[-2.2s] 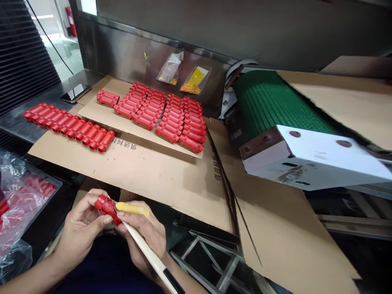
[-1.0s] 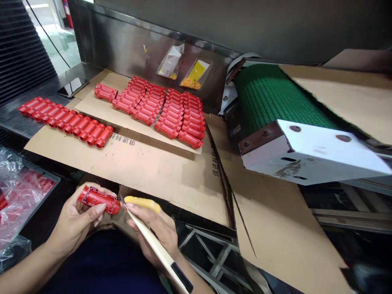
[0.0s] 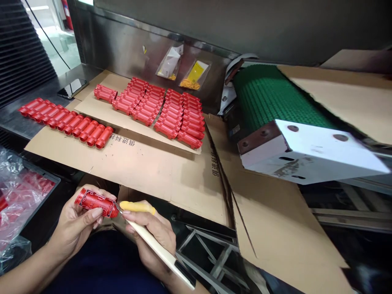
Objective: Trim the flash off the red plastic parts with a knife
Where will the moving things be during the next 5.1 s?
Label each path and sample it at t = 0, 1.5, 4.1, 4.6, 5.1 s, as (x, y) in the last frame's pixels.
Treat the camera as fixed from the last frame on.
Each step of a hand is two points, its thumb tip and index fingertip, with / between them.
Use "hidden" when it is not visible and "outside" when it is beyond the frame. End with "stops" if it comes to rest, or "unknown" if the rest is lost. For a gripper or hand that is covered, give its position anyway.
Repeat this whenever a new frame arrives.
cream utility knife: (158, 249) (160, 221) hidden hidden hidden
red plastic tubular part: (98, 203) (104, 204) (71, 125) (78, 157) (85, 194)
left hand: (102, 206)/(100, 195) (106, 201)/(105, 179) (80, 116)/(76, 102) unknown
right hand: (124, 224)/(121, 216) (128, 211)/(123, 209) unknown

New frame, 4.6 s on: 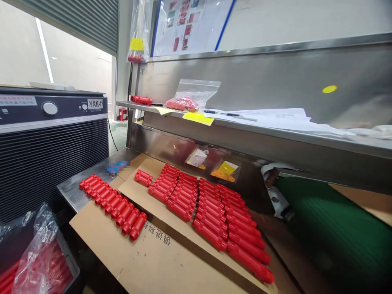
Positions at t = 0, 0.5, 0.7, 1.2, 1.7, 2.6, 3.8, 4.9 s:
red plastic tubular part: (108, 256) outside outside outside outside outside outside outside

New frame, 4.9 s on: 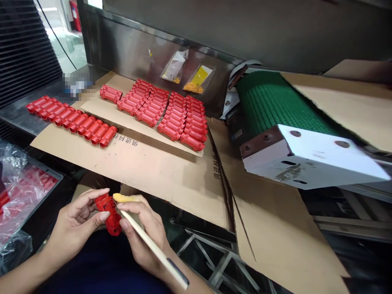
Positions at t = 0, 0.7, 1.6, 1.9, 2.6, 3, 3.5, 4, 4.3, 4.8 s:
cream utility knife: (153, 247) (174, 228) (152, 208) (159, 211) (192, 201) (201, 203) (162, 202) (160, 216) (159, 219) (141, 213)
red plastic tubular part: (108, 214) (105, 216) (108, 202) (111, 217) (117, 139) stops
red plastic tubular part: (110, 96) (110, 96) (110, 96) (110, 96) (110, 96) (106, 93) (117, 203) (119, 200) (113, 212) (113, 208)
left hand: (109, 210)/(108, 192) (108, 200)/(112, 186) (110, 206)/(109, 193) (109, 203)/(119, 214) (122, 110)/(118, 107) (111, 97)/(108, 96) (111, 202)/(115, 195) (108, 202)/(106, 197) (111, 195)/(104, 209) (111, 211)/(115, 200)
right hand: (121, 220)/(116, 208) (147, 212)/(140, 220) (122, 202)/(126, 212) (128, 205)/(129, 213) (163, 186)/(157, 185) (169, 186)/(162, 187) (135, 193)/(135, 200) (132, 202)/(132, 211) (124, 212)/(126, 220) (115, 210)/(116, 225)

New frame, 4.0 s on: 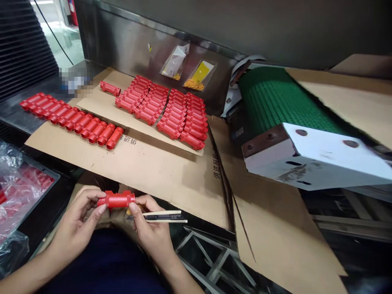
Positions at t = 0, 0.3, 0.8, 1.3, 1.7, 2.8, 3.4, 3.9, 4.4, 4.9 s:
cream utility knife: (158, 216) (157, 220) (139, 214) (144, 225) (127, 227) (150, 259) (146, 264) (147, 262) (147, 259) (148, 256)
red plastic tubular part: (116, 200) (110, 212) (110, 209) (105, 207) (103, 205) (101, 197) (106, 206) (106, 207) (104, 201) (98, 198)
left hand: (105, 202)/(103, 198) (108, 195)/(101, 209) (108, 212)/(112, 200) (110, 215)/(112, 200) (112, 207)/(112, 195) (101, 188)/(102, 179) (110, 192)/(119, 189) (112, 192)/(119, 190) (106, 188)/(111, 183) (98, 199)/(91, 191)
right hand: (130, 203)/(130, 211) (121, 213)/(123, 221) (112, 212)/(113, 226) (115, 216)/(109, 216) (118, 209)/(115, 215) (119, 234)/(110, 222) (107, 241)/(97, 232) (110, 239)/(99, 237) unknown

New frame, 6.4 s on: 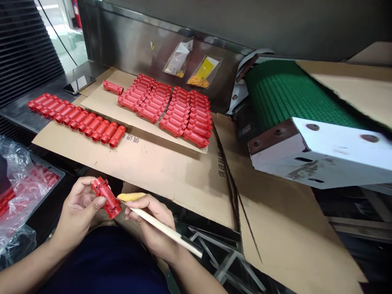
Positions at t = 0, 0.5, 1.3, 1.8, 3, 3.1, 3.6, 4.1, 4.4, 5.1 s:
cream utility knife: (161, 228) (158, 207) (158, 244) (162, 244) (171, 237) (166, 246) (166, 250) (162, 212) (157, 251) (150, 252)
left hand: (107, 194)/(101, 184) (106, 198)/(100, 189) (105, 197)/(98, 188) (108, 196)/(104, 191) (107, 193)/(104, 188) (107, 194)/(103, 188) (107, 196)/(103, 190) (111, 196)/(109, 190) (113, 202)/(109, 198) (116, 205)/(111, 201)
right hand: (129, 212)/(127, 210) (138, 206)/(133, 203) (128, 218)/(122, 215) (134, 215)/(131, 208) (143, 210)/(140, 207) (134, 220)/(132, 217) (132, 223)/(127, 218) (138, 199)/(134, 197) (129, 217)/(124, 210) (126, 218)/(119, 212)

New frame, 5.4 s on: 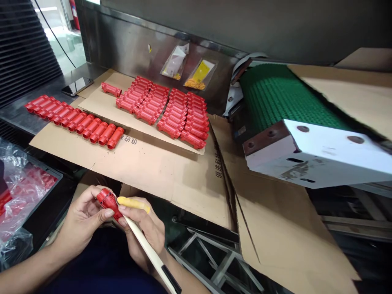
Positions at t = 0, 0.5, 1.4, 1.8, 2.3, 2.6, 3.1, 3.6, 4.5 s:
cream utility knife: (149, 252) (158, 206) (156, 256) (157, 256) (149, 267) (162, 252) (152, 256) (146, 257) (203, 223)
red plastic tubular part: (111, 204) (107, 214) (100, 203) (100, 205) (104, 199) (103, 205) (100, 209) (103, 203) (127, 142)
left hand: (114, 207)/(110, 203) (103, 194)/(120, 197) (109, 203)/(103, 194) (108, 205)/(101, 197) (111, 198)/(104, 202) (111, 208)/(101, 199) (111, 211)/(100, 203) (113, 207)/(107, 198) (131, 150)/(129, 142)
right hand: (125, 217)/(119, 210) (127, 200)/(127, 208) (129, 224)/(123, 215) (129, 223)/(123, 215) (124, 238)/(116, 234) (132, 222)/(126, 216) (128, 222)/(123, 208) (133, 219)/(124, 207) (173, 189)/(170, 181)

